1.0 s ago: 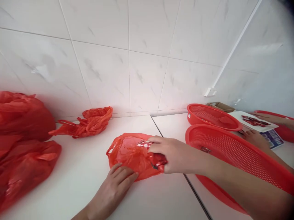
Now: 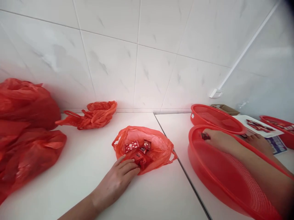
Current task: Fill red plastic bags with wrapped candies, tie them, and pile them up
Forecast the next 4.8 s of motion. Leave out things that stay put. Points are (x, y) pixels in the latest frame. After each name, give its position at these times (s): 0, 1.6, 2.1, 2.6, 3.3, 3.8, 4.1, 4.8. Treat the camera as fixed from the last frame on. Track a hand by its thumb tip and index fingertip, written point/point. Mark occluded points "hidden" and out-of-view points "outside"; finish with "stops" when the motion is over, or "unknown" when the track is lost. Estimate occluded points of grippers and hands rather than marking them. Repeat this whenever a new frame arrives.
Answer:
red plastic bag: (145, 149) (138, 136) (141, 135) (141, 138) (132, 141) (130, 149) (136, 150) (135, 153)
left hand: (131, 175)/(141, 171) (104, 100)/(101, 88) (117, 143)/(116, 126) (126, 136)/(125, 130) (115, 127)/(119, 128) (129, 136)/(126, 138) (136, 143)/(133, 127) (128, 134)/(134, 132)

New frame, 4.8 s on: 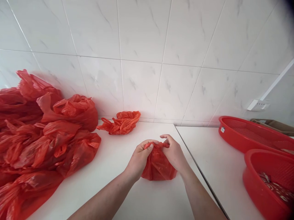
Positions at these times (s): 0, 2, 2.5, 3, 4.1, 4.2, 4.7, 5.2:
red plastic bag: (158, 164) hidden outside outside hidden hidden hidden hidden
red plastic bag: hidden (124, 122) (124, 122) (124, 122) (121, 110) (119, 104) (151, 105) (165, 139)

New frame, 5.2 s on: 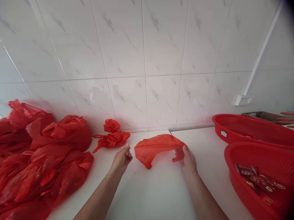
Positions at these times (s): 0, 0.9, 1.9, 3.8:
red plastic bag: (158, 148) (158, 153) (152, 151) (151, 174)
left hand: (130, 143)/(128, 149) (143, 165)/(144, 163) (128, 151)/(128, 154) (146, 178)/(151, 182)
right hand: (182, 144)/(179, 146) (175, 148)/(177, 150) (173, 158)/(171, 149) (158, 192)/(154, 181)

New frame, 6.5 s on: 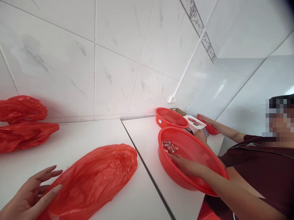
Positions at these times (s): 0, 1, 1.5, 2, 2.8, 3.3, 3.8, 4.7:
red plastic bag: (94, 180) (94, 180) (94, 180) (94, 180) (94, 180) (94, 180) (94, 180) (102, 179)
handful of red wrapped candies: (170, 147) (166, 149) (164, 149) (160, 135) (99, 173) stops

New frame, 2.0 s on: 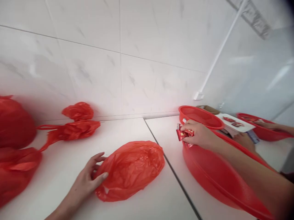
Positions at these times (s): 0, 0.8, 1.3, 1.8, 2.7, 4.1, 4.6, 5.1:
red plastic bag: (132, 169) (132, 169) (132, 169) (132, 169) (131, 168) (127, 150) (136, 146) (131, 148)
handful of red wrapped candies: (185, 134) (128, 163) (128, 163) (128, 163) (128, 163) (124, 148) (138, 146) (136, 146)

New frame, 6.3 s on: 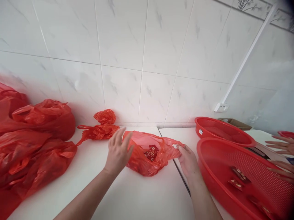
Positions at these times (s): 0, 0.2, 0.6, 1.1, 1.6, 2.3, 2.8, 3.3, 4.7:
red plastic bag: (149, 154) (146, 155) (140, 145) (140, 158) (149, 164) (143, 163) (141, 162) (138, 159) (138, 156)
left hand: (132, 146)/(133, 134) (128, 138)/(126, 132) (120, 120)/(119, 103) (138, 124)/(134, 128) (143, 146)/(145, 149) (139, 141)/(137, 146) (129, 168)/(125, 142) (138, 162)/(133, 163) (126, 142)/(132, 138)
right hand: (178, 146)/(178, 149) (178, 141)/(179, 141) (181, 118)/(182, 120) (150, 137)/(147, 127) (153, 134)/(143, 141) (147, 143)/(142, 139) (155, 151)/(155, 134) (138, 164)/(141, 162) (151, 140)/(146, 142)

